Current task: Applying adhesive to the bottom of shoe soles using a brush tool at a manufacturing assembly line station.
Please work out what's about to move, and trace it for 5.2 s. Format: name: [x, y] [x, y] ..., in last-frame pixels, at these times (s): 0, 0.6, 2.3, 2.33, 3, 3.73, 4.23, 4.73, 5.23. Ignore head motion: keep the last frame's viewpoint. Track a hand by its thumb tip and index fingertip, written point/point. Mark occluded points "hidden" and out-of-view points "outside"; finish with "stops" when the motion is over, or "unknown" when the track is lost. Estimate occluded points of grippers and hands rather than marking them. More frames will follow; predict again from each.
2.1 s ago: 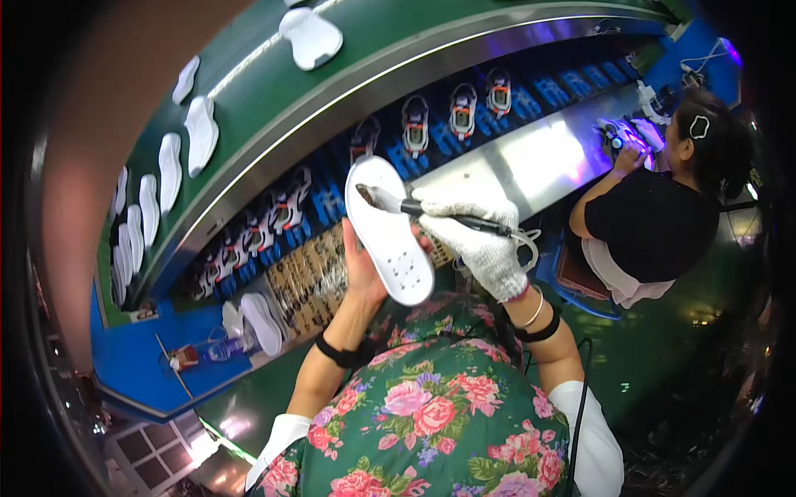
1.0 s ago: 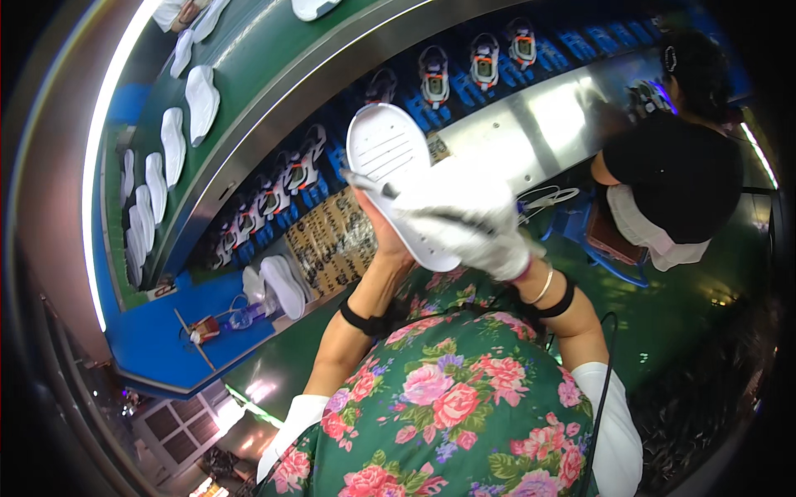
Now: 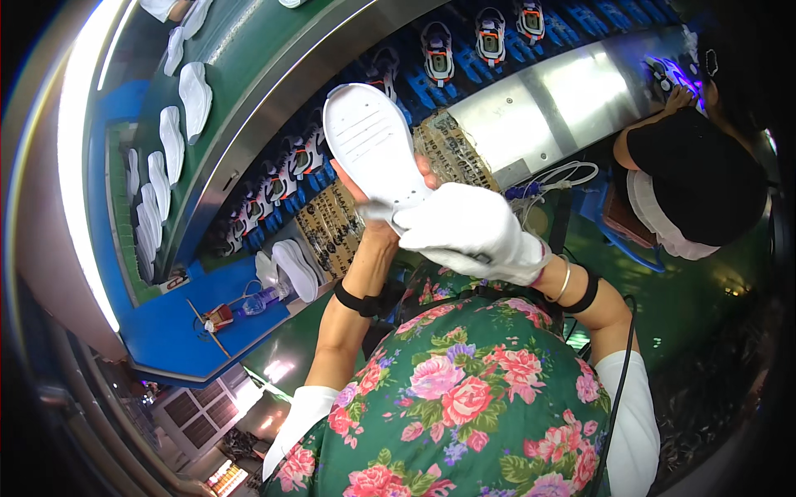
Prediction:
black-handled glue brush: [398, 217] [414, 208] [449, 177] [449, 180] [453, 104] [447, 128] [447, 138] [455, 182] [466, 175]
white shoe sole: [383, 168] [369, 149] [439, 170] [439, 169] [441, 157] [421, 138] [412, 119] [401, 108] [413, 100]
left hand: [327, 166]/[416, 152] [311, 154]/[393, 133] [399, 158]/[440, 155] [393, 157]/[438, 151] [400, 157]/[461, 140] [387, 140]/[447, 120] [370, 124]/[435, 92] [363, 112]/[448, 84] [370, 105]/[443, 73]
right hand: [427, 236]/[409, 228] [431, 238]/[413, 224] [470, 192]/[462, 180] [470, 195]/[462, 184] [477, 157]/[464, 129] [469, 167]/[461, 143] [472, 177]/[461, 158] [476, 201]/[471, 188] [487, 212]/[480, 201]

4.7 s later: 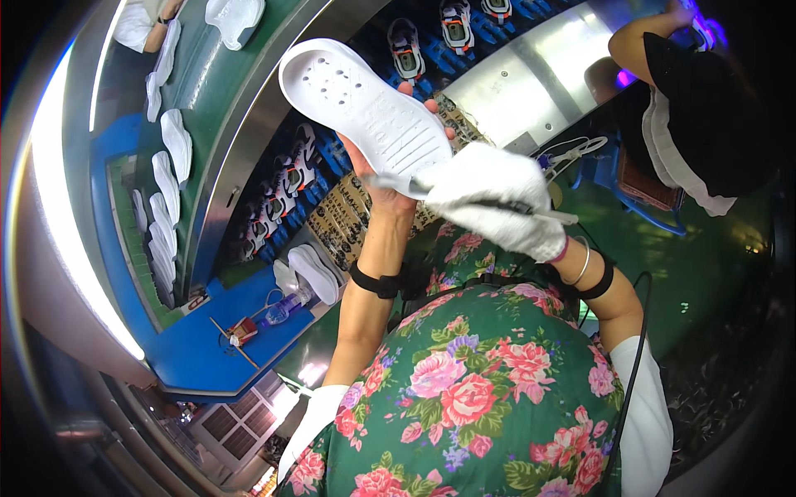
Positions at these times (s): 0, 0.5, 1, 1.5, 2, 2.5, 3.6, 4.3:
black-handled glue brush: [420, 190] [432, 180] [451, 220] [450, 214] [459, 212] [493, 145] [507, 150] [513, 150]
white shoe sole: [367, 118] [377, 108] [392, 103] [440, 105] [442, 107] [442, 91] outside outside
left hand: [327, 132]/[406, 86] [331, 125]/[399, 74] [334, 120]/[415, 74] [371, 106]/[470, 84] [375, 105]/[479, 93] [393, 88]/[469, 71] [238, 11]/outside unknown
right hand: [445, 204]/[435, 194] [460, 213]/[449, 205] [477, 224]/[474, 216] [483, 243]/[467, 234] [489, 227]/[480, 219] [520, 144]/[512, 130] [525, 160]/[520, 151] [521, 154]/[517, 145]

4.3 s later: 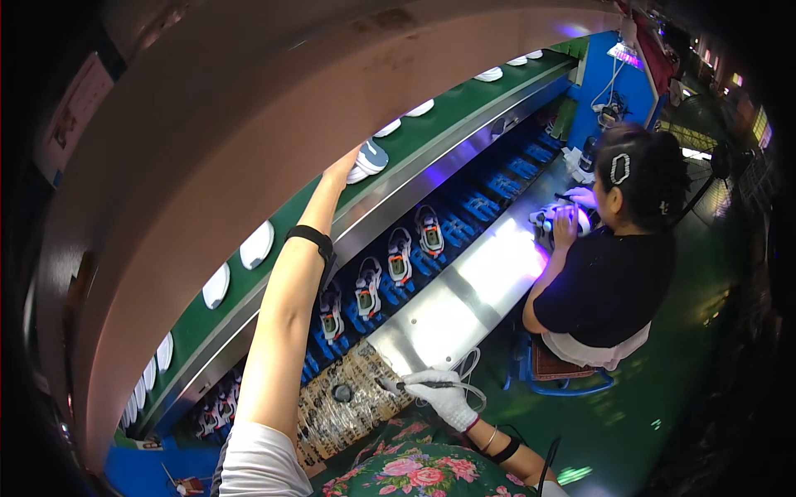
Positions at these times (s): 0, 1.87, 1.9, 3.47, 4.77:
black-handled glue brush: [403, 386] [374, 369] [372, 368] [306, 394] [326, 443]
white shoe sole: [367, 159] [291, 382] [296, 388] [313, 412] [295, 396]
left hand: [364, 135]/[354, 146] [285, 402]/[286, 372] [292, 407]/[297, 379] [272, 413]/[312, 392] [255, 401]/[308, 382]
right hand: [409, 388]/[406, 382] [386, 373]/[382, 366] [384, 373]/[379, 365] [329, 415]/[317, 406] [350, 457]/[337, 450]

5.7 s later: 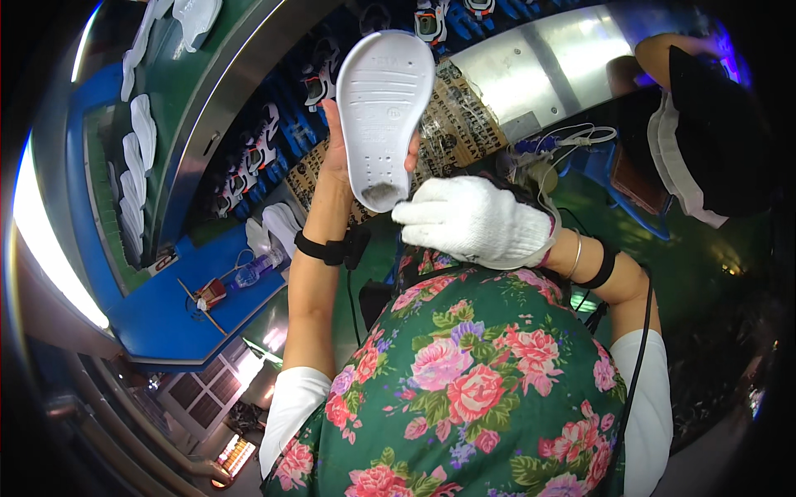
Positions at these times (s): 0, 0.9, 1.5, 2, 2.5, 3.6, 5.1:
black-handled glue brush: [399, 206] [460, 136] [484, 88] [465, 89] [502, 83] [497, 147] [523, 152]
white shoe sole: [382, 121] [426, 134] [446, 108] [448, 115] [452, 94] [442, 51] [522, 65]
left hand: [306, 107]/[414, 99] [393, 130]/[431, 118] [401, 112]/[458, 95] [407, 121]/[462, 98] [420, 97]/[474, 80] [383, 66]/[487, 42] [445, 44]/[529, 51]
right hand: [428, 241]/[413, 235] [477, 158]/[470, 142] [507, 128]/[502, 104] [495, 129]/[489, 102] [524, 130]/[524, 111] [515, 187]/[511, 173] [549, 201]/[534, 187]

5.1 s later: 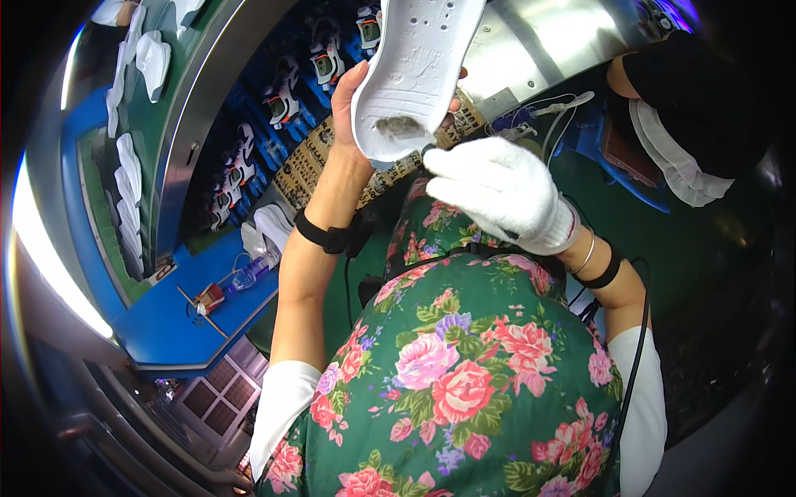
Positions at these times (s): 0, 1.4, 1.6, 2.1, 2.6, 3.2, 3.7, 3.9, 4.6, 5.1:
black-handled glue brush: [428, 149] [466, 147] [481, 83] [452, 121] [534, 103] [528, 107] [508, 101] [508, 97] [528, 92] [536, 68]
white shoe sole: [417, 62] [433, 30] [445, 37] [441, 39] [377, 7] outside outside stops
left hand: [343, 61]/[437, 42] [355, 25]/[455, 14] [385, 28]/[455, 19] [391, 30]/[466, 23] [285, 42]/outside outside outside outside unknown
right hand: [465, 194]/[439, 183] [500, 151]/[495, 133] [510, 97]/[504, 85] [480, 157]/[473, 149] [562, 112]/[554, 87] [552, 113]/[546, 96] [530, 107]/[527, 94] [531, 104]/[527, 90] [548, 97]/[542, 82] [558, 74]/[556, 58]

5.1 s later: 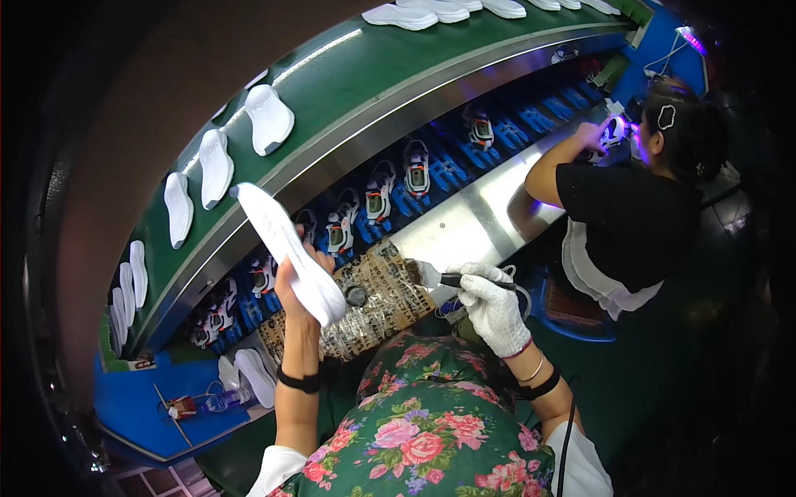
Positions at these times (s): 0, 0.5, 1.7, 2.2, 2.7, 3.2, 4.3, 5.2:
black-handled glue brush: [450, 280] [387, 275] [370, 300] [381, 280] [370, 313] [370, 317] [441, 211] [410, 221]
white shoe sole: [290, 255] [382, 286] [372, 280] [354, 269] [343, 254] [348, 255] [347, 163] [408, 248]
left hand: [289, 261]/[310, 226] [324, 274]/[381, 249] [326, 271]/[376, 249] [302, 265]/[368, 244] [295, 254]/[360, 239] [298, 243]/[365, 232] [289, 189]/[343, 144] [375, 254]/[413, 239]
right hand: [466, 282]/[466, 269] [408, 297]/[406, 275] [392, 321]/[381, 310] [401, 312]/[390, 300] [391, 329]/[382, 324] [390, 344]/[378, 333] [463, 214]/[457, 197] [432, 263]/[421, 243]

